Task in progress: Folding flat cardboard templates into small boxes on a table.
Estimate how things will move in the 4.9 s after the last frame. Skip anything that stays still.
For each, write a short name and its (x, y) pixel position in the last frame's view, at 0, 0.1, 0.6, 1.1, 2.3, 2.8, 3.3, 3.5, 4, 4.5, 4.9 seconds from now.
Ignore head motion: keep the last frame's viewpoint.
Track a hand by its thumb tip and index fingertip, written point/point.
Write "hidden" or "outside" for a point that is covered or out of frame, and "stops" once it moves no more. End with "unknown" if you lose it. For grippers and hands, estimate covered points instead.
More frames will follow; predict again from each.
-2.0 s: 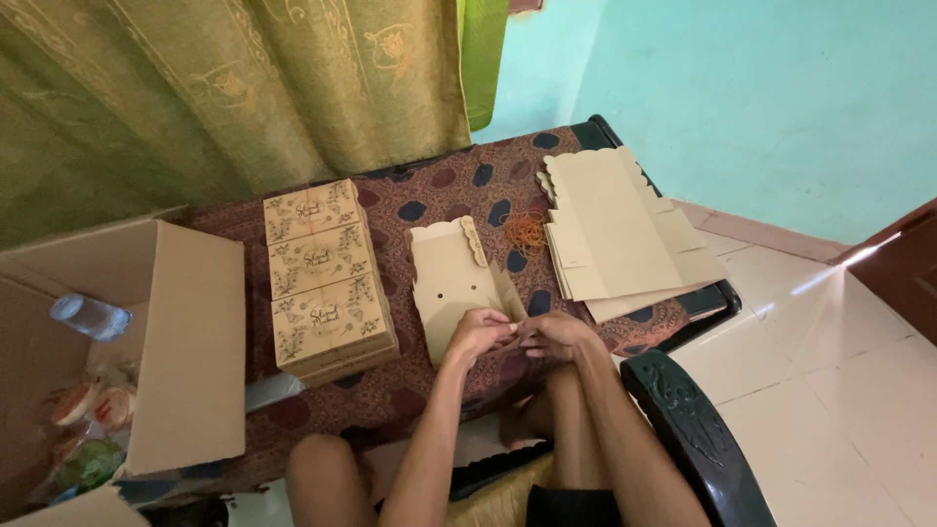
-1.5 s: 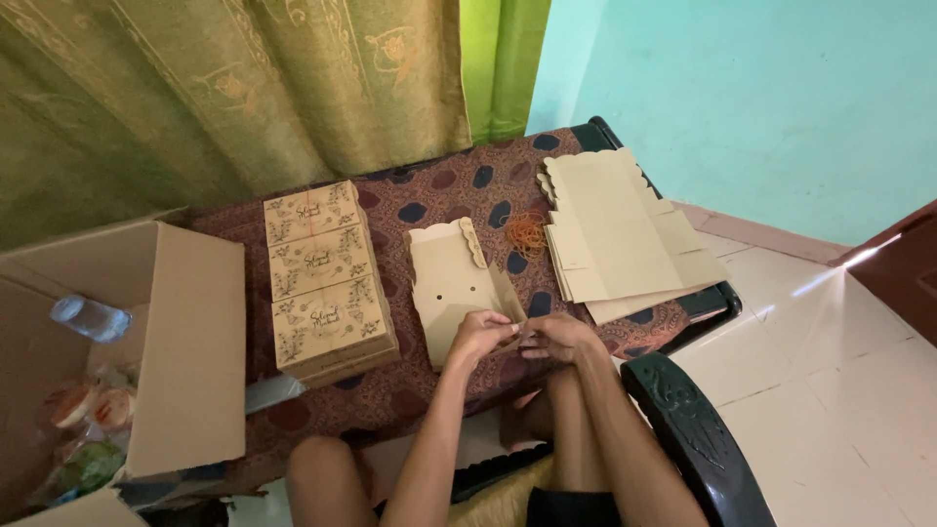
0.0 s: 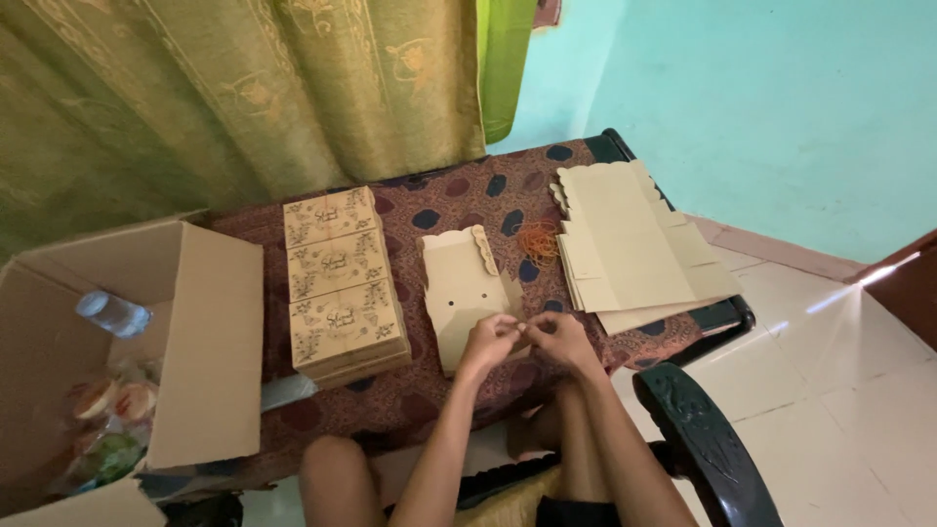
left hand: (518, 333)/(516, 321) (501, 323)/(499, 313) (443, 338)/(420, 304) (439, 330)/(439, 300) (440, 316)/(431, 299) (450, 319)/(435, 301) (449, 323)/(450, 302) (447, 317)/(442, 309) (444, 302)/(445, 309) (445, 307)/(446, 314) (446, 313)/(438, 316)
right hand: (524, 331)/(522, 324) (519, 328)/(525, 314) (515, 302)/(534, 277) (522, 300)/(513, 290) (520, 268)/(517, 271) (519, 297)/(526, 281) (516, 295)/(510, 295) (515, 292)/(521, 298) (533, 258)/(506, 290) (530, 258)/(516, 284) (509, 296)/(512, 301)

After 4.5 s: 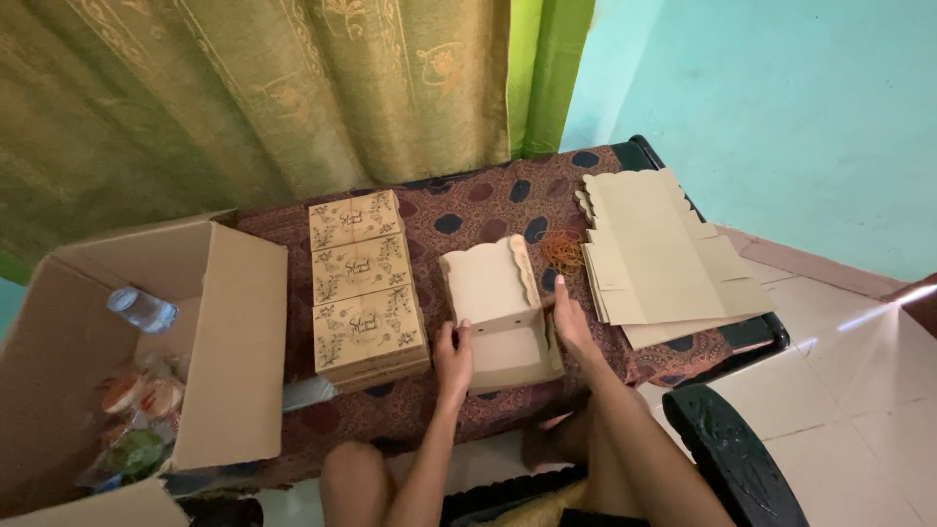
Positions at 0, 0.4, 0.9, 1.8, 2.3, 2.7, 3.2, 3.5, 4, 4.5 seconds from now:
left hand: (465, 320)/(465, 326) (465, 326)/(456, 327) (466, 332)/(463, 338) (462, 361)/(459, 359) (467, 358)/(468, 360) stops
right hand: (553, 273)/(538, 298) (530, 309)/(532, 314) (517, 323)/(518, 313) (468, 351)/(467, 353) (470, 350)/(469, 355) (472, 345)/(466, 356) (471, 353)/(467, 359) stops

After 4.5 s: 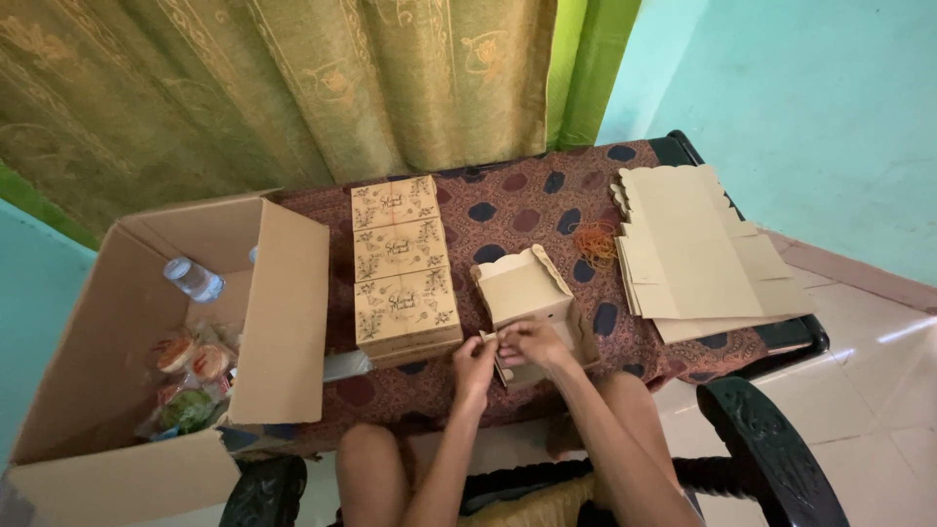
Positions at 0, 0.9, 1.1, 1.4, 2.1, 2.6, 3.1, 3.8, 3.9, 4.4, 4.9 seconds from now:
left hand: (497, 343)/(495, 347) (506, 360)/(490, 327) (507, 360)/(491, 328) (502, 356)/(492, 327) (569, 312)/(567, 314) (573, 312)/(572, 311) (579, 316)/(579, 304) (574, 310)/(569, 307) (576, 313)/(568, 312) (573, 312)/(568, 316) (517, 290)/(506, 275)
right hand: (502, 337)/(497, 339) (500, 333)/(498, 339) (506, 329)/(501, 340) (503, 334)/(501, 342) (593, 310)/(592, 310) (586, 306)/(587, 317) (584, 305)/(589, 315) (577, 310)/(584, 317) (580, 308)/(578, 313) (579, 313)/(581, 312) (570, 324)/(573, 317)

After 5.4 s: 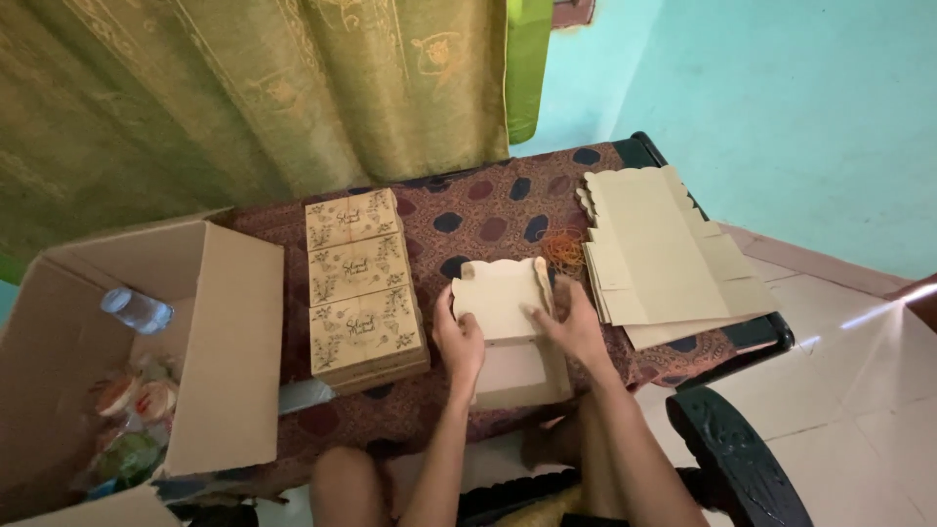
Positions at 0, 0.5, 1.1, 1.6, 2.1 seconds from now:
left hand: (461, 316)/(448, 284) (460, 317)/(463, 268) (457, 313)/(442, 282) (464, 319)/(460, 294) (466, 315)/(467, 303)
right hand: (529, 312)/(553, 280) (566, 303)/(560, 257) (562, 292)/(555, 269) (471, 319)/(485, 307) (484, 314)/(479, 298)

